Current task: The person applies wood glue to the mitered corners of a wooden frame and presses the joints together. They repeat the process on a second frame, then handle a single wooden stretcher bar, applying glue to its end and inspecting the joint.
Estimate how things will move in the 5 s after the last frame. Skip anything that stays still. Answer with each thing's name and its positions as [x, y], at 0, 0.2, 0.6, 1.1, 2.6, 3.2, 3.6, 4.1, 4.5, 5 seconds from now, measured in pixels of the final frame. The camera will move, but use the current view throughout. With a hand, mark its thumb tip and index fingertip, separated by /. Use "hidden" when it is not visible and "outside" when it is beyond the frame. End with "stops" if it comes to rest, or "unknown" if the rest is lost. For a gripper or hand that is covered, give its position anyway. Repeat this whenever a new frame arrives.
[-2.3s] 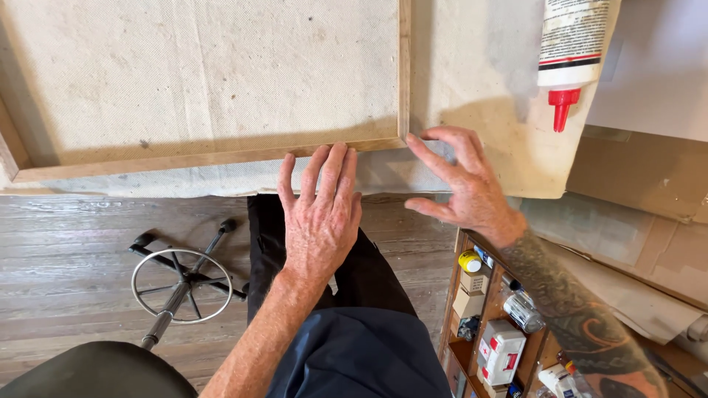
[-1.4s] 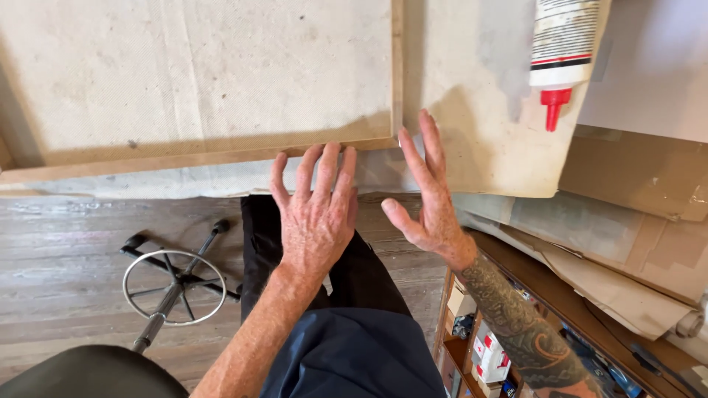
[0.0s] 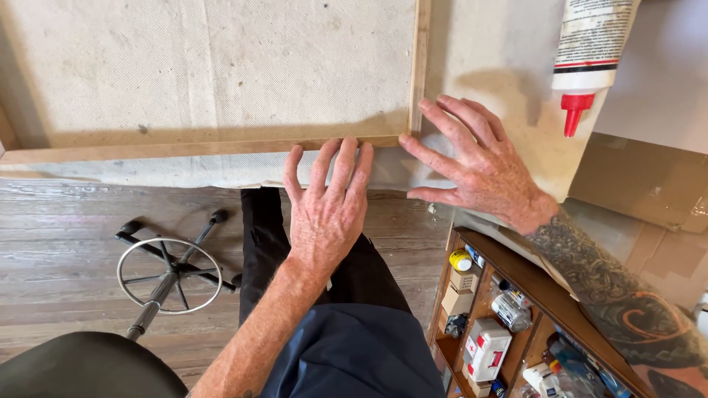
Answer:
left hand: [353, 176]/[367, 144] [349, 172]/[365, 143] [365, 173]/[369, 143] [408, 165]/[414, 131] outside/[560, 263] [377, 193]/[385, 154] [375, 188]/[384, 148] [373, 189]/[383, 150] [414, 183]/[418, 134] [445, 218]/[448, 190]
right hand: [403, 194]/[399, 136] [401, 197]/[401, 133] [422, 186]/[432, 122] [445, 134]/[459, 76] [621, 320]/[572, 185] [482, 178]/[447, 131] [453, 181]/[426, 135] [430, 193]/[434, 145] [462, 149]/[483, 96] [505, 160]/[518, 107]

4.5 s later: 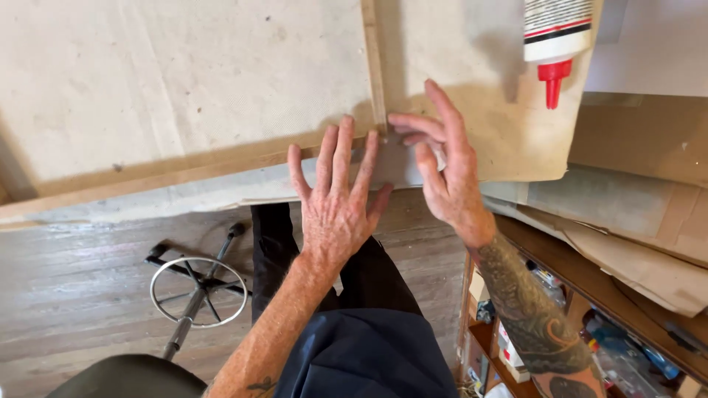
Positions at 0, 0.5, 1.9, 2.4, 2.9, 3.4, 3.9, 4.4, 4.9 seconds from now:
darker rectangular wooden frame: [190, 86] [190, 86] [190, 86] [190, 86] outside outside outside outside outside
left hand: [388, 182]/[378, 134] [418, 216]/[414, 188] [418, 208]/[394, 147] [375, 91]/[355, 54] outside unknown
right hand: [419, 144]/[432, 86] [467, 149]/[476, 91] [601, 241]/[549, 155] [589, 247]/[527, 169] [594, 295]/[566, 217] [534, 261]/[505, 189] outside unknown

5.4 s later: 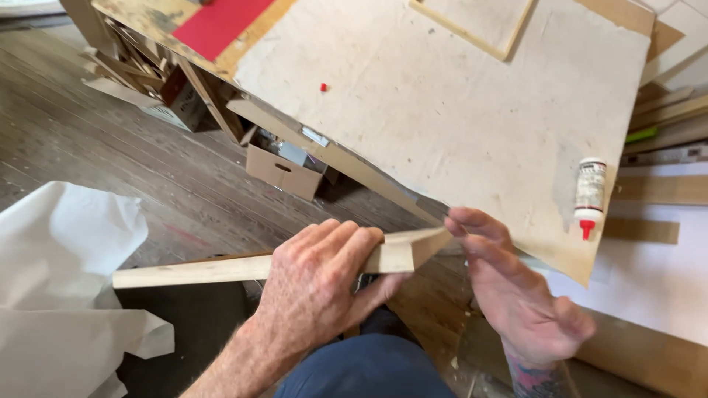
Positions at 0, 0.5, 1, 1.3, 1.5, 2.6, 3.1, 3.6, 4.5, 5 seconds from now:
darker rectangular wooden frame: [282, 268] [282, 290] [323, 265] [344, 274] [347, 279] [402, 340] [328, 267] [402, 280] [531, 312] [472, 252]
left hand: [405, 267]/[375, 251] [457, 322]/[400, 310] [460, 324]/[405, 309] [467, 330]/[411, 316] [465, 335]/[415, 315] [479, 352]/[422, 333] [174, 225]/[195, 245] [187, 215]/[227, 190] [419, 316]/[423, 290] [445, 318]/[430, 312]
right hand: [563, 299]/[474, 248] [539, 362]/[458, 297] [566, 358]/[487, 290] [573, 368]/[467, 313] [591, 397]/[487, 360] outside/[481, 296] [597, 373]/[621, 263] [543, 370]/[631, 310] [436, 332]/[491, 265] [578, 205]/[600, 208]

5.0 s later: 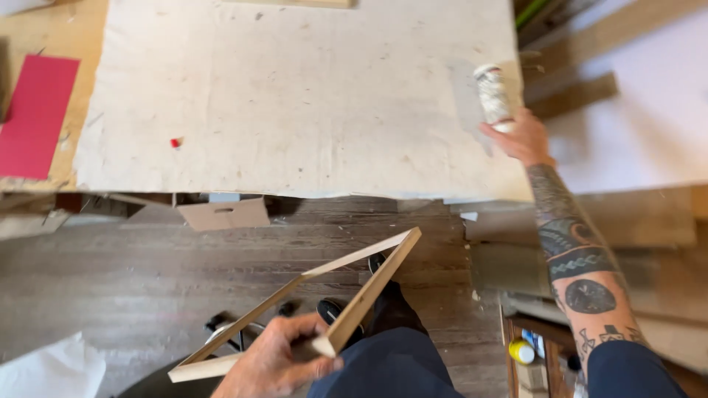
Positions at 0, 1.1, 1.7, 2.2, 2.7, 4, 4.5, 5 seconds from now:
darker rectangular wooden frame: [304, 310] outside outside outside outside outside outside outside
white glue bottle with red nozzle: [494, 99] [342, 146] [447, 293] [479, 313] [492, 336] outside outside [541, 355]
left hand: [344, 360]/[328, 359] outside/[231, 381] [393, 391]/outside outside [421, 366]/[385, 366] [441, 370]/[422, 383] [444, 375]/[429, 380] [459, 369]/[435, 375]
right hand: [479, 126]/[506, 115] [382, 118]/[271, 48] [535, 302]/[400, 165] [568, 337]/[451, 148] [635, 395]/[475, 162] outside/[589, 188] outside/[608, 205] [661, 372]/[542, 162]

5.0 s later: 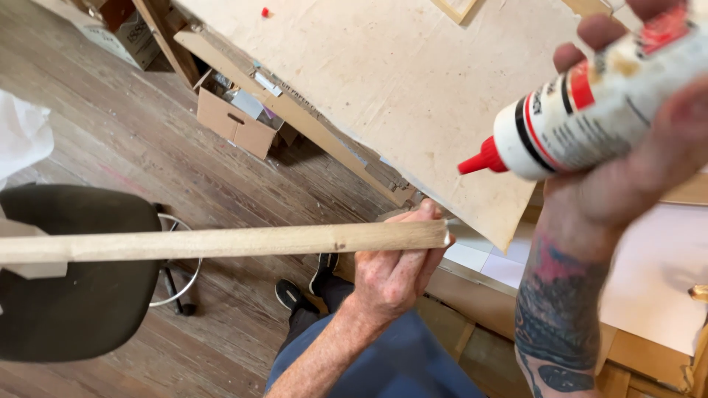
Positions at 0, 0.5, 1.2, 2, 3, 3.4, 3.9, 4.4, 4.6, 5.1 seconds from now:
darker rectangular wooden frame: [227, 242] [300, 160] [330, 128] [217, 113] [215, 106] [215, 100] [213, 92] [218, 97] [218, 96] [226, 91]
white glue bottle with red nozzle: [603, 102] [497, 158] [490, 152] stops
left hand: [446, 234]/[435, 216] [398, 178]/[377, 149] [407, 152]/[387, 127] [379, 168]/[359, 124] [383, 174]/[368, 129] [386, 176]/[371, 131] [385, 171]/[371, 127] [392, 176]/[381, 134] [392, 177]/[382, 136] [395, 172]/[384, 126]
right hand: [692, 92]/[649, 23] [487, 151]/[505, 139] [407, 155]/[421, 88] [371, 208]/[380, 133] [405, 251]/[435, 118] [434, 259]/[458, 116] [449, 199]/[416, 119] [411, 262]/[443, 126] [440, 257]/[463, 123] [459, 203]/[431, 93]

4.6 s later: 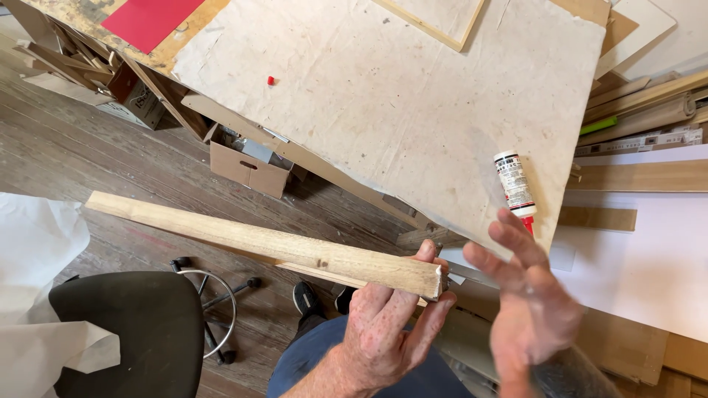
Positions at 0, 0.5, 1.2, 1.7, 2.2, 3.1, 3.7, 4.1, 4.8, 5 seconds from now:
darker rectangular wooden frame: [265, 247] [274, 243] [257, 253] [260, 252] [264, 249] [259, 249] [242, 248] [232, 244] [250, 227] [250, 229]
left hand: [447, 298]/[434, 266] [451, 298]/[436, 260] [463, 281]/[441, 226] [465, 283]/[446, 228] [465, 287]/[442, 230] [455, 284]/[442, 235] [459, 270]/[444, 232] [455, 264]/[434, 226] [449, 261]/[420, 208] [443, 259]/[415, 210]
right hand: outside/[531, 285] outside/[497, 269] outside/[534, 291] outside/[543, 248] [473, 322]/[586, 226] [440, 303]/[493, 136] [468, 292]/[536, 140] [491, 236]/[560, 141] [540, 359]/[597, 269] [528, 330]/[583, 235]

